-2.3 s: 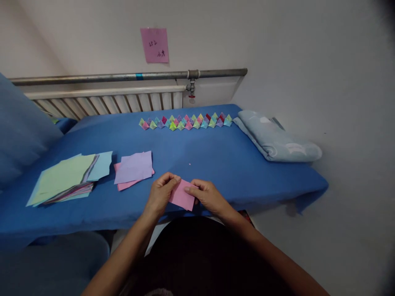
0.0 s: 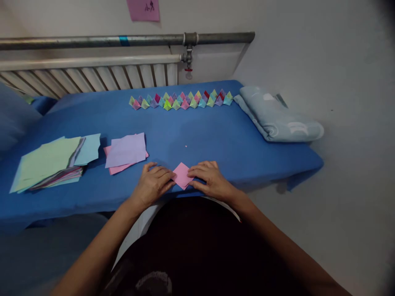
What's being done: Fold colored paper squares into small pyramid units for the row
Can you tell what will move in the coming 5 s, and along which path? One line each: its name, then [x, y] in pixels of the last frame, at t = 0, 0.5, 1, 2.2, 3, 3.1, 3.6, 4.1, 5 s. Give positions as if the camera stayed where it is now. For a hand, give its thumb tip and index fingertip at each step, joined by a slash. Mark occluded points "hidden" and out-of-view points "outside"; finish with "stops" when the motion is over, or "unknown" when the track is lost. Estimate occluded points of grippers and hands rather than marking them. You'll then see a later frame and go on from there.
left hand: [174, 181]/[176, 176] [173, 179]/[177, 176] [172, 178]/[175, 176] [171, 171]/[169, 176] [172, 177]/[186, 174] [169, 179]/[183, 174] [178, 175]/[177, 177] [178, 185]/[183, 175] [175, 177]/[178, 175]
right hand: [189, 182]/[185, 178] [189, 182]/[185, 177] [192, 176]/[187, 176] [191, 170]/[194, 174] [191, 170]/[194, 172] [192, 170]/[195, 172] [196, 169]/[199, 171] [197, 169]/[199, 171] [184, 176]/[181, 178]

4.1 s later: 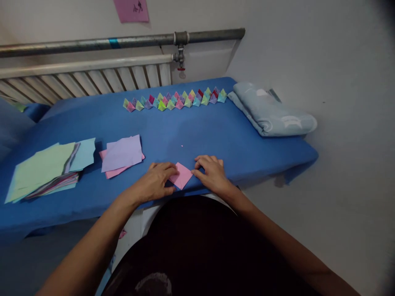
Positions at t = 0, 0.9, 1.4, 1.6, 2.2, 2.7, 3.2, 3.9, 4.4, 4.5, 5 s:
pink folded paper: [181, 176] [178, 176] [178, 176] [178, 176] [177, 176] [177, 177] [177, 175] [180, 179] [180, 175] [180, 176] [174, 159]
left hand: [175, 185]/[180, 175] [172, 177]/[175, 175] [171, 176]/[172, 175] [170, 175]/[170, 176] [169, 173]/[168, 176] [168, 173]/[165, 176] [164, 174]/[161, 176] [173, 173]/[180, 175] [176, 170]/[181, 166] [176, 171]/[178, 165] [172, 159]/[164, 160]
right hand: [193, 169]/[195, 170] [181, 176]/[178, 179] [180, 175]/[178, 177] [180, 173]/[180, 176] [180, 170]/[181, 173] [179, 171]/[176, 172] [179, 171]/[175, 167] [178, 170]/[176, 166] [195, 163]/[191, 154] [196, 163]/[192, 155] [197, 159]/[193, 157]

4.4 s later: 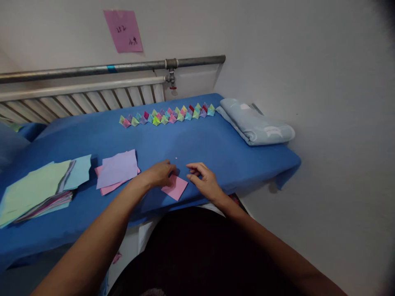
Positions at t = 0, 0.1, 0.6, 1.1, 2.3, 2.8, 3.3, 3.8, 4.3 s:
pink folded paper: [175, 187] [175, 188] [168, 172] [180, 177] [177, 186] [177, 183] stops
left hand: [171, 183]/[176, 178] [170, 183]/[173, 177] [166, 172]/[159, 173] [179, 177]/[177, 175] [170, 188]/[173, 188] [170, 190]/[172, 189] [169, 183]/[168, 187] stops
right hand: [189, 174]/[184, 166] [189, 174]/[185, 167] [189, 171]/[186, 169] [180, 177]/[178, 177] [180, 190]/[176, 186] [187, 186]/[183, 186] [185, 179]/[186, 184] stops

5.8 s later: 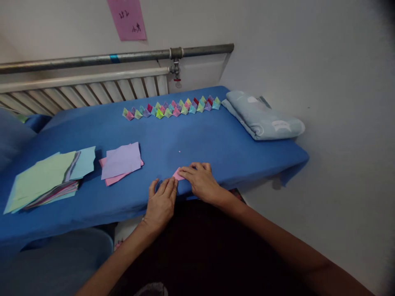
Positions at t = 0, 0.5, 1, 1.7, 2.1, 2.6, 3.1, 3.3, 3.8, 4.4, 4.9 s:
pink folded paper: [178, 175] [178, 174] [180, 173] [185, 175] [185, 174] [185, 173] [181, 169] [178, 166] [181, 176] [174, 180] [178, 165]
left hand: [171, 192]/[179, 181] [171, 191]/[180, 179] [177, 189]/[182, 179] [182, 177]/[182, 175] [182, 177]/[182, 174] [181, 175]/[183, 173] [175, 169]/[176, 170] [173, 167]/[173, 171] [182, 178]/[185, 174] [178, 179]/[180, 176] [175, 167]/[177, 165]
right hand: [188, 179]/[177, 173] [187, 178]/[176, 174] [185, 174]/[180, 169] [199, 171]/[196, 164] [199, 172]/[196, 165] [199, 172]/[196, 166] [200, 172]/[196, 166] [200, 171]/[197, 167] [191, 173]/[188, 162] [191, 173]/[187, 171] [179, 171]/[177, 165]

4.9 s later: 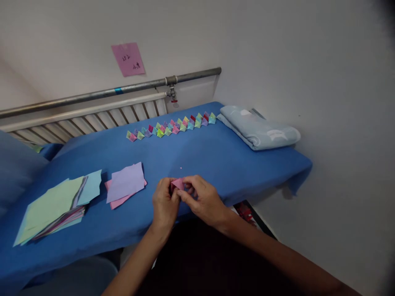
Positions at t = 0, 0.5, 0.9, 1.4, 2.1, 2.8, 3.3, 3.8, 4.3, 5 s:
pink folded paper: [178, 184] [183, 184] [185, 185] [180, 188] [179, 198] [174, 192] [174, 192] [181, 193] [183, 197] [183, 202]
left hand: [177, 186]/[178, 183] [180, 182]/[181, 179] [182, 188]/[181, 183] [177, 187]/[173, 188] [177, 189]/[177, 192] [170, 183]/[168, 191] [172, 182]/[169, 190] [179, 190]/[178, 198] [180, 196]/[176, 204] [176, 200]/[182, 201]
right hand: [180, 190]/[178, 184] [189, 183]/[181, 180] [190, 181]/[186, 181] [188, 191]/[181, 191] [179, 195]/[181, 188] [177, 201]/[181, 205] [177, 201]/[181, 204] [183, 190]/[185, 185] [180, 188]/[183, 193] [179, 192]/[180, 190]

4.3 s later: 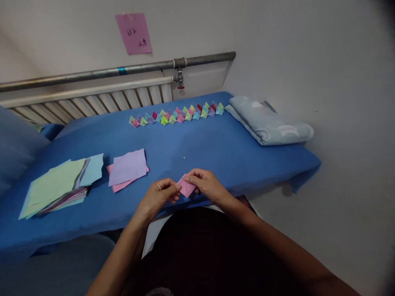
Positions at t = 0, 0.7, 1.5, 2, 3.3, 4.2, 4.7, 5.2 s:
left hand: [183, 184]/[179, 191] [178, 188]/[184, 190] [182, 194]/[182, 189] [182, 195]/[183, 190] [178, 187]/[177, 188] [178, 185]/[173, 190] [175, 186]/[170, 189] [180, 183]/[177, 182]
right hand: [184, 176]/[186, 182] [181, 181]/[183, 178] [190, 195]/[185, 187] [189, 193]/[186, 190] [190, 185]/[189, 186] [188, 185]/[188, 186] [193, 183]/[191, 186] [193, 183]/[191, 186]

